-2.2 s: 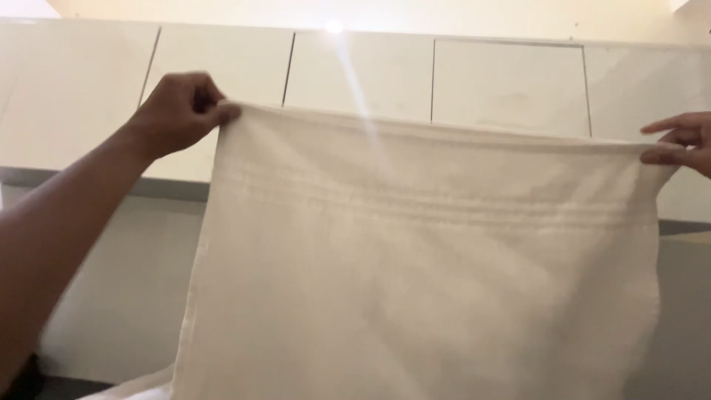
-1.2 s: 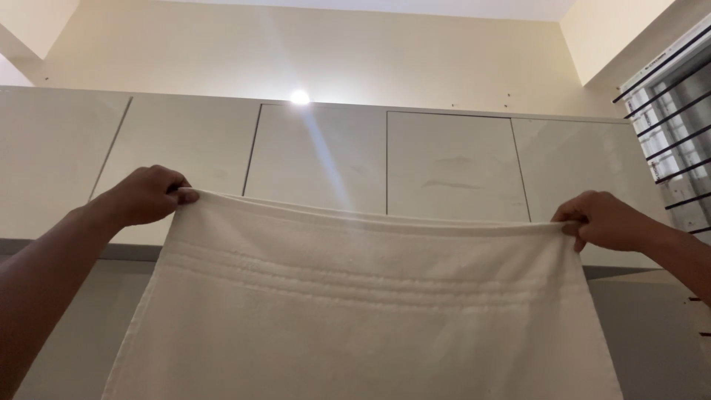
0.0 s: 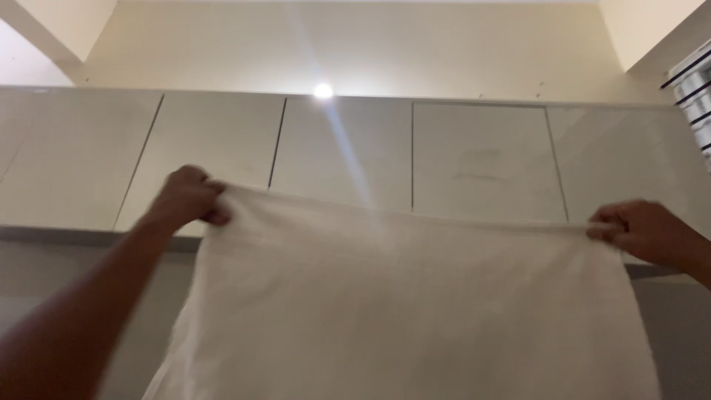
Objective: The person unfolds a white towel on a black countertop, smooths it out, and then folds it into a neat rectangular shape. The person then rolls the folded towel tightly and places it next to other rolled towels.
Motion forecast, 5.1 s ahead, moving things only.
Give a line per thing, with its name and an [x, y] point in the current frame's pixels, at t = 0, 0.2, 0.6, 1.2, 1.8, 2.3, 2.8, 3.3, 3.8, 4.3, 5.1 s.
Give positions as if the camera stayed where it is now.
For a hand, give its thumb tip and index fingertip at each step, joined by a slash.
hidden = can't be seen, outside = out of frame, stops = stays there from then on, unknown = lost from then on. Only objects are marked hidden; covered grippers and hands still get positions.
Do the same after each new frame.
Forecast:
white towel: [405, 322] [411, 329] [415, 326] [412, 334] [431, 325] [413, 365] [412, 359] outside outside outside outside
left hand: [229, 203]/[217, 207] [240, 209]/[230, 223] [235, 180]/[230, 193] [242, 194]/[234, 201] [220, 182]/[214, 196] [245, 237]/[247, 252] [253, 215]/[257, 222] [225, 294]/[220, 303] outside outside outside
right hand: [590, 248]/[599, 250] [587, 240]/[595, 237] [612, 227]/[612, 232] [610, 219]/[617, 216] [640, 194]/[641, 196] [596, 260]/[596, 263] [599, 244]/[605, 241] [619, 336]/[625, 341] outside outside outside

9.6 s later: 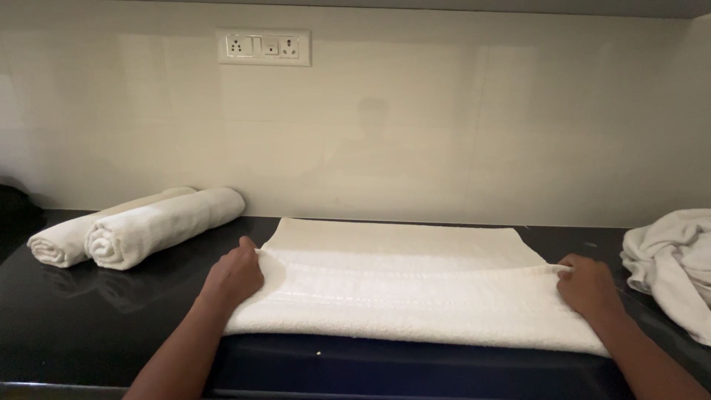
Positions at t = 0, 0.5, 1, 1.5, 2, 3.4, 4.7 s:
left hand: [253, 261]/[248, 256] [252, 263]/[246, 258] [247, 245]/[241, 239] [262, 218]/[241, 225] [245, 260]/[239, 282] [231, 299]/[236, 280] [262, 257]/[248, 255]
right hand: [563, 274]/[561, 268] [565, 280]/[569, 270] [573, 258]/[578, 252] [556, 231]/[572, 239] [586, 289]/[601, 298] [605, 306]/[605, 304] [558, 280]/[573, 285]

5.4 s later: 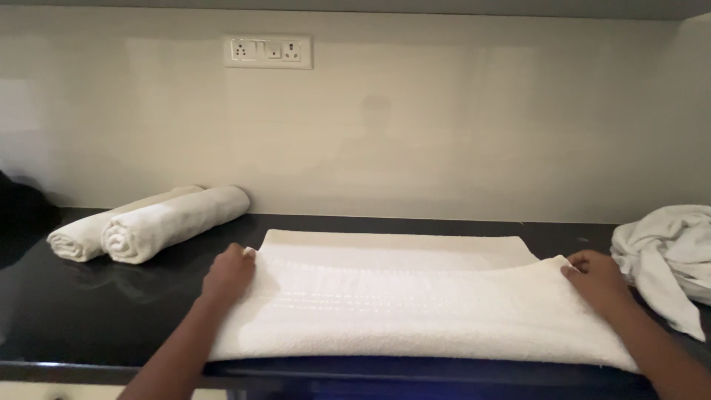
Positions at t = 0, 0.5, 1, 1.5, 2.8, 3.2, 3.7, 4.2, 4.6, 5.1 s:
left hand: [250, 252]/[241, 258] [261, 208]/[255, 217] [265, 244]/[255, 248] [265, 248]/[254, 252] [262, 250]/[252, 253] [264, 250]/[253, 254] [259, 241]/[249, 249] [261, 226]/[252, 236] [265, 241]/[255, 242] [262, 247]/[254, 248]
right hand: [564, 269]/[570, 264] [566, 227]/[572, 216] [547, 266]/[554, 256] [546, 272]/[549, 257] [550, 268]/[556, 255] [550, 269]/[560, 254] [558, 261]/[565, 255] [550, 238]/[558, 236] [545, 255]/[555, 249] [548, 260]/[558, 257]

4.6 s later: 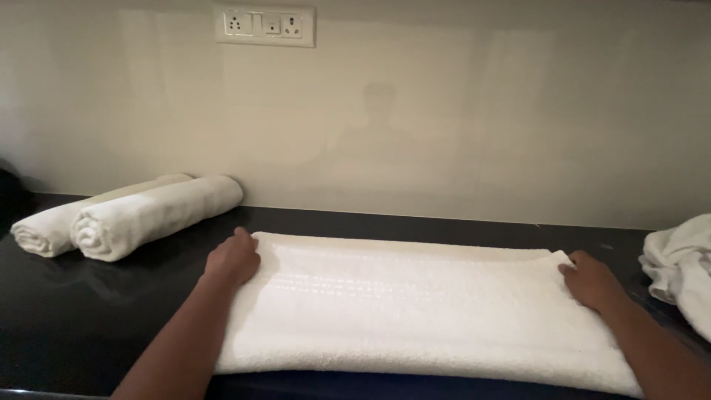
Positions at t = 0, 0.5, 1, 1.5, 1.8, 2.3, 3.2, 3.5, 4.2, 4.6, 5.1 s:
left hand: [254, 243]/[243, 244] [251, 249]/[242, 250] [254, 212]/[254, 223] [257, 242]/[248, 242] [255, 246]/[248, 246] [255, 247]/[257, 240] [262, 238]/[260, 235] [297, 242]/[300, 231] [324, 255]/[324, 240] [316, 249]/[309, 229] [402, 271]/[399, 253]
right hand: [561, 266]/[571, 260] [564, 271]/[574, 268] [584, 230]/[583, 237] [558, 262]/[565, 270] [554, 269]/[562, 267] [550, 266]/[560, 258] [547, 258]/[556, 250] [522, 252]/[532, 246] [497, 263]/[506, 249] [489, 264]/[510, 245] [473, 271]/[489, 252]

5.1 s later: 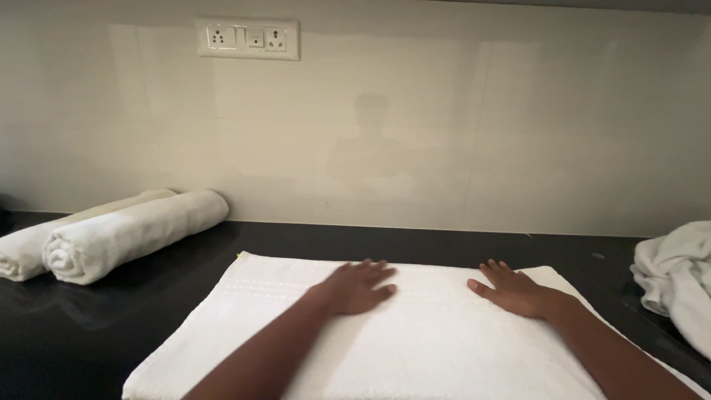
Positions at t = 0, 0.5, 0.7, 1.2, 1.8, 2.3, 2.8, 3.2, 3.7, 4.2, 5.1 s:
left hand: [393, 289]/[391, 268] [273, 269]/[263, 250] [274, 266]/[263, 247] [279, 262]/[267, 238] [463, 331]/[455, 296] [365, 365]/[376, 321] [260, 321]/[261, 292] [369, 307]/[351, 270] [393, 285]/[393, 264] [320, 266]/[311, 244] [320, 270]/[315, 253]
right hand: [469, 286]/[485, 264] [482, 290]/[496, 266] [480, 290]/[498, 267] [477, 286]/[493, 262] [477, 285]/[493, 261] [477, 283]/[494, 262] [475, 282]/[495, 261] [480, 279]/[497, 267] [484, 278]/[490, 276] [485, 279]/[489, 275] [515, 274]/[534, 259]

